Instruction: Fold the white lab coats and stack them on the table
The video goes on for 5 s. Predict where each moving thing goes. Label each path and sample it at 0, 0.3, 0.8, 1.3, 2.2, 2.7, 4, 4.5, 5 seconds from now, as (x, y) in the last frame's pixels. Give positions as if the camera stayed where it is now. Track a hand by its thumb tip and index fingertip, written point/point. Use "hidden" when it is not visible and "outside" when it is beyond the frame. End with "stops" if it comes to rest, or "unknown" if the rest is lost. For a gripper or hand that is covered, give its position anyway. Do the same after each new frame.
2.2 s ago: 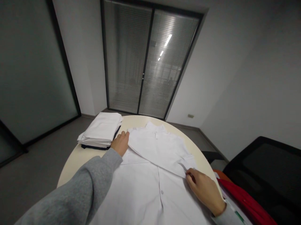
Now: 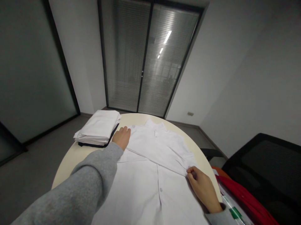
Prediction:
left hand: (129, 135)/(131, 132) (136, 143)/(134, 136) (136, 144)/(134, 136) (136, 143)/(131, 134) (135, 137)/(129, 130) (135, 137)/(133, 130) (142, 193)/(147, 171) (152, 160)/(152, 147) (152, 160)/(152, 148)
right hand: (189, 173)/(188, 174) (190, 173)/(188, 174) (179, 161)/(178, 149) (163, 159)/(163, 148) (186, 198)/(179, 192) unknown

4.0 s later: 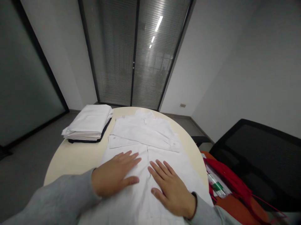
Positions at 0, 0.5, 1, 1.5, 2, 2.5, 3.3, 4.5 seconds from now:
white lab coat: (145, 159) (147, 158) (145, 159) (143, 156) stops
left hand: (137, 180)/(142, 160) (147, 150)/(146, 138) (147, 150)/(147, 139) (141, 125)/(137, 120) (136, 119)/(131, 116) (139, 121)/(136, 114) (143, 121)/(139, 117) (151, 133)/(153, 130)
right hand: (153, 192)/(148, 169) (150, 197)/(146, 171) (153, 161)/(148, 151) (146, 149)/(144, 140) (147, 148)/(145, 139) (147, 148)/(145, 139) (147, 148)/(145, 139) (151, 144)/(153, 137)

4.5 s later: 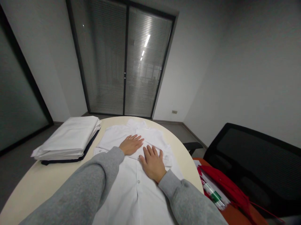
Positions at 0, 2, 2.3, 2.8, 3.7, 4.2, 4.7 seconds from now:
white lab coat: (135, 170) (143, 171) (144, 168) (147, 167) (150, 167) (150, 167) (147, 166)
left hand: (142, 144)/(144, 140) (163, 132)/(164, 134) (166, 130)/(166, 131) (169, 132)/(167, 126) (168, 133)/(169, 134) (164, 129)/(167, 130) (161, 131)/(161, 130)
right hand: (140, 156)/(143, 148) (173, 180)/(168, 172) (170, 148)/(169, 142) (172, 149)/(170, 147) (163, 151)/(166, 145) (163, 151)/(164, 145) (161, 153)/(160, 146)

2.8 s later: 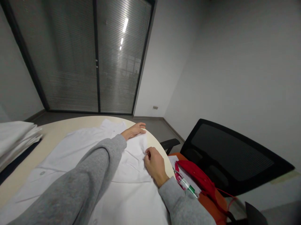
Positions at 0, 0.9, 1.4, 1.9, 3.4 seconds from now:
left hand: (147, 133)/(146, 126) (146, 134)/(147, 135) (142, 130)/(145, 131) (138, 132)/(138, 131) (146, 135)/(147, 132)
right hand: (149, 157)/(146, 154) (138, 160)/(142, 151) (137, 161)/(140, 152) (135, 164)/(135, 154) (138, 157)/(139, 147)

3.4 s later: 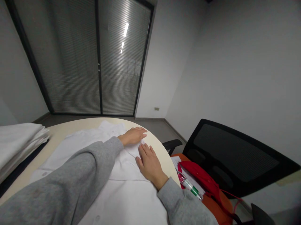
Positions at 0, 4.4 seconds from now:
white lab coat: (115, 182) (107, 191)
left hand: (146, 135)/(148, 132) (121, 130)/(122, 128)

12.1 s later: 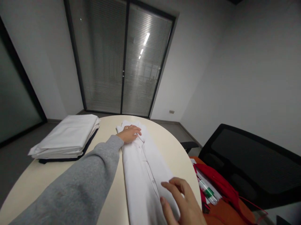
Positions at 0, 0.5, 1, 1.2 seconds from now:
white lab coat: (146, 172) (146, 168) (146, 169) (142, 166)
left hand: (137, 136)/(141, 136) (135, 135)/(135, 137) (133, 132)/(137, 133) (125, 127)/(129, 124)
right hand: (158, 195)/(154, 181) (130, 209)/(129, 184) (133, 203)/(131, 183) (141, 169)/(140, 157)

